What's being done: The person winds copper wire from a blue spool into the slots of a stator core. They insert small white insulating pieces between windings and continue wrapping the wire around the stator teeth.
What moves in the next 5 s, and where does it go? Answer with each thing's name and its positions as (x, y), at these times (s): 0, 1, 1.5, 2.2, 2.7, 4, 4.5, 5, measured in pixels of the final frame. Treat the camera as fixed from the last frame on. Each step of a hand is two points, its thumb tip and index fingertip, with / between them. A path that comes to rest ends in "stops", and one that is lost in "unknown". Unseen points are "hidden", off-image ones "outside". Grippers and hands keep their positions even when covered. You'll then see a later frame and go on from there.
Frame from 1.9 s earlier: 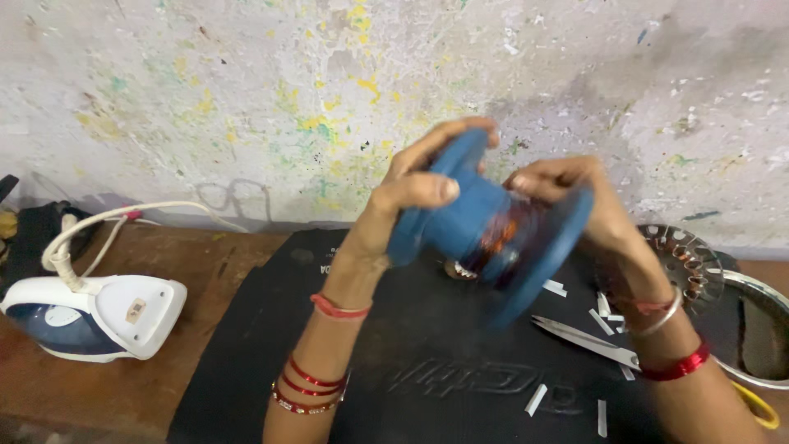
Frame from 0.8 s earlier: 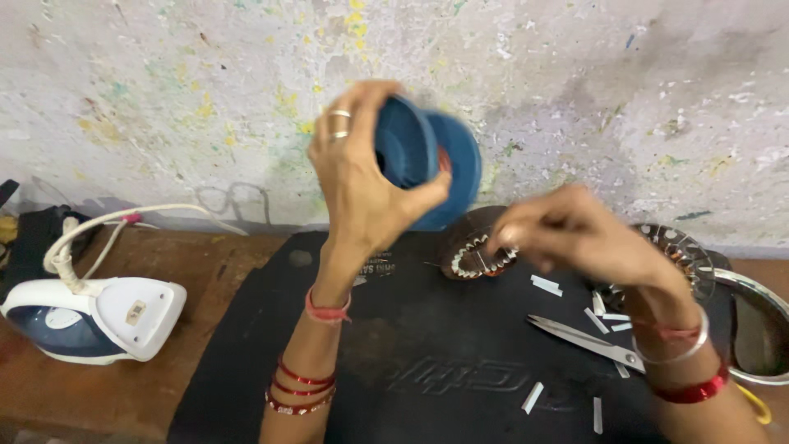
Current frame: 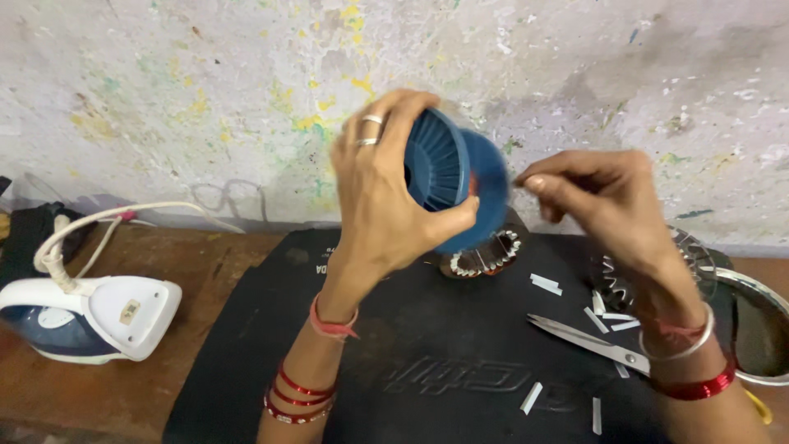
blue wire spool: (450, 179) (383, 137) (428, 215) (386, 136) (309, 123) (411, 303) (437, 340) (398, 313)
thin copper wire strand: (512, 184) (474, 258) (474, 245) (474, 229) (499, 215) (495, 277) (500, 240) (490, 257)
left hand: (462, 198)/(428, 109) (424, 171)/(358, 72) (333, 173)/(416, 104) (298, 118)/(343, 107) (233, 132)/(255, 130) (444, 284)/(408, 226) (476, 318)/(432, 288) (463, 300)/(426, 276)
right hand: (533, 180)/(524, 178) (493, 257)/(479, 258) (512, 207)/(499, 203) (483, 229)/(473, 219) (515, 216)/(503, 209) (513, 277)/(492, 269) (513, 236)/(508, 240) (510, 260)/(490, 248)

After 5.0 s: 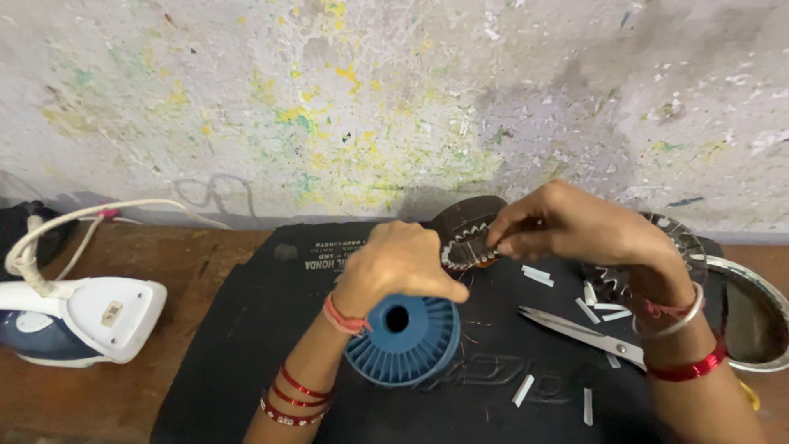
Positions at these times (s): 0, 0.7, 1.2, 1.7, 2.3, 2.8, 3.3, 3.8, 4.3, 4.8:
thin copper wire strand: (483, 250) (450, 312) (497, 258) (487, 257) (480, 264) (492, 259) (486, 247) (458, 294) (492, 275) (531, 250)
left hand: (457, 295)/(418, 271) (427, 256)/(415, 242) (456, 286)/(464, 285) (461, 274)/(455, 271) (464, 272)/(463, 270) (465, 274)/(473, 280) (468, 260)/(480, 250) (477, 255)/(487, 245) (465, 249)/(472, 257) (479, 259)/(475, 264)
right hand: (503, 253)/(483, 241) (465, 331)/(462, 321) (516, 278)/(512, 276) (504, 275)/(488, 258) (480, 298)/(491, 275) (496, 262)/(496, 258) (496, 248)/(498, 242) (454, 308)/(453, 295) (507, 281)/(495, 272) (595, 203)/(598, 198)

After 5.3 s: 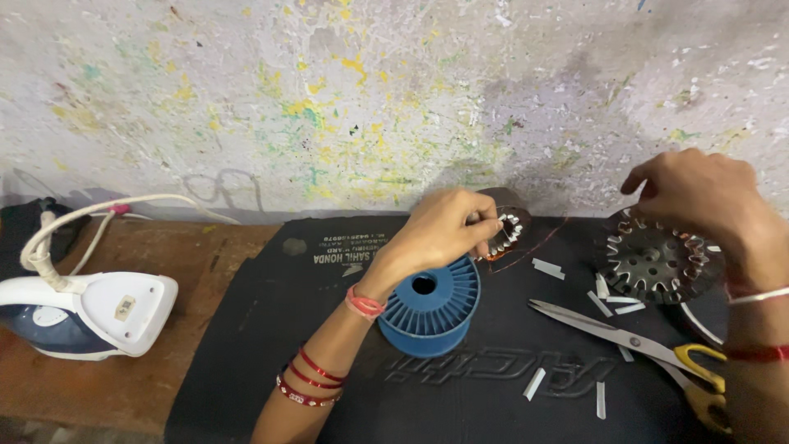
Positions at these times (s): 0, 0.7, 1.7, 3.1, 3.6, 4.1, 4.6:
blue wire spool: (427, 301) (427, 301) (426, 301) (527, 346) stops
thin copper wire strand: (538, 244) (490, 255) (488, 279) (518, 259) (524, 255) (525, 267) (532, 266)
left hand: (497, 226)/(488, 236) (495, 219)/(493, 228) (448, 262)/(433, 234) (498, 269)/(497, 271) (524, 261)/(525, 264) (516, 256)/(512, 261) (515, 271)/(516, 271)
right hand: (632, 212)/(630, 192) (504, 287)/(488, 273) (499, 265)/(501, 277) (526, 252)/(515, 253) (523, 251)/(521, 246) (539, 282)/(527, 274) (542, 270)/(536, 261)

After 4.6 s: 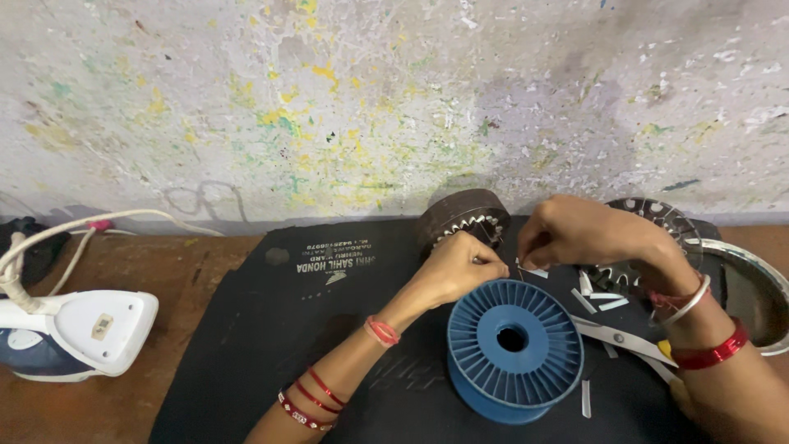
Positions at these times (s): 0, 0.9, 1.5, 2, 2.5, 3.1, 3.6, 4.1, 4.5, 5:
thin copper wire strand: (517, 266) (518, 259) (513, 258) (514, 256) (510, 250) (520, 249) (504, 261) (520, 236) (512, 212) (516, 191)
left hand: (500, 272)/(501, 272) (506, 255)/(501, 259) (510, 261)/(511, 259) (517, 263)/(512, 265) (516, 264)/(512, 268) (508, 259)/(517, 253) (512, 253)/(496, 249) (487, 250)/(492, 213) (472, 221)/(469, 198) (454, 197)/(458, 184)
right hand: (525, 270)/(519, 261) (530, 275)/(527, 261) (517, 257)/(519, 258) (516, 248)/(501, 207) (532, 251)/(504, 222) (531, 248)/(522, 234) (509, 274)/(502, 258) (549, 236)/(548, 226) (556, 200)/(559, 195) (573, 169)/(580, 163)

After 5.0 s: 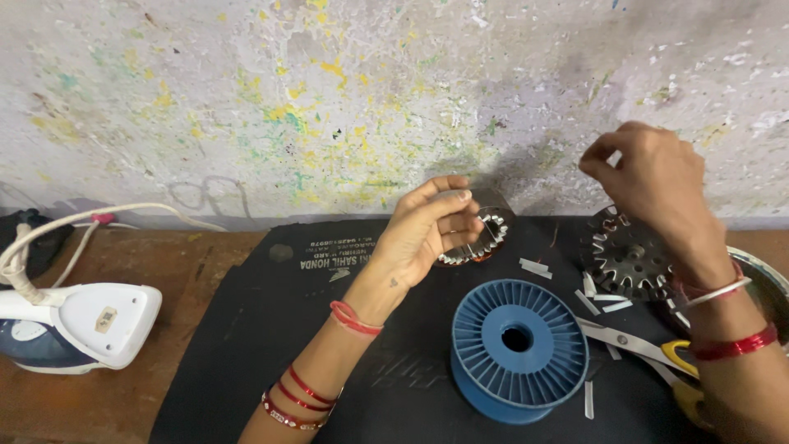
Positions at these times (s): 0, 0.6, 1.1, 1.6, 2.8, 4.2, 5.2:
thin copper wire strand: (524, 191) (492, 204) (496, 212) (487, 221) (526, 217) (531, 202) (538, 200)
left hand: (462, 196)/(466, 184) (461, 198)/(453, 176) (442, 192)/(432, 180) (440, 189)/(443, 159) (524, 251)/(534, 251) (509, 237)/(512, 238) (496, 224)/(501, 227)
right hand: (580, 170)/(587, 164) (570, 232)/(549, 182) (515, 272)/(506, 261) (497, 238)/(492, 223) (540, 161)/(527, 162) (613, 124)/(581, 93) (606, 139)/(575, 126)

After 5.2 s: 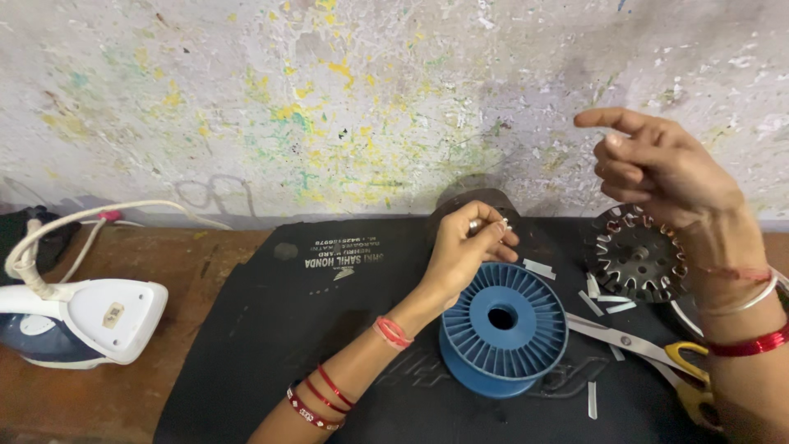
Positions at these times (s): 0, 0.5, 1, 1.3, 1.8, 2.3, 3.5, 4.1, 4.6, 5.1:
thin copper wire strand: (542, 200) (523, 221) (527, 214) (519, 224) (521, 218) (521, 228) (490, 237) (496, 232) (502, 221) (504, 218)
left hand: (500, 224)/(505, 227) (469, 197)/(475, 200) (495, 217)/(496, 218) (505, 253)/(505, 232) (497, 239)/(497, 238) (488, 225)/(483, 226) (469, 208)/(469, 207) (479, 219)/(479, 222) (480, 220)/(489, 224) (499, 238)/(506, 244)
right hand: (611, 140)/(581, 127) (569, 226)/(554, 212) (562, 200)/(562, 195) (564, 186)/(555, 166) (574, 208)/(559, 195) (563, 234)/(551, 227) (513, 267)/(508, 262) (521, 236)/(508, 226) (521, 214)/(511, 180) (517, 205)/(513, 199)

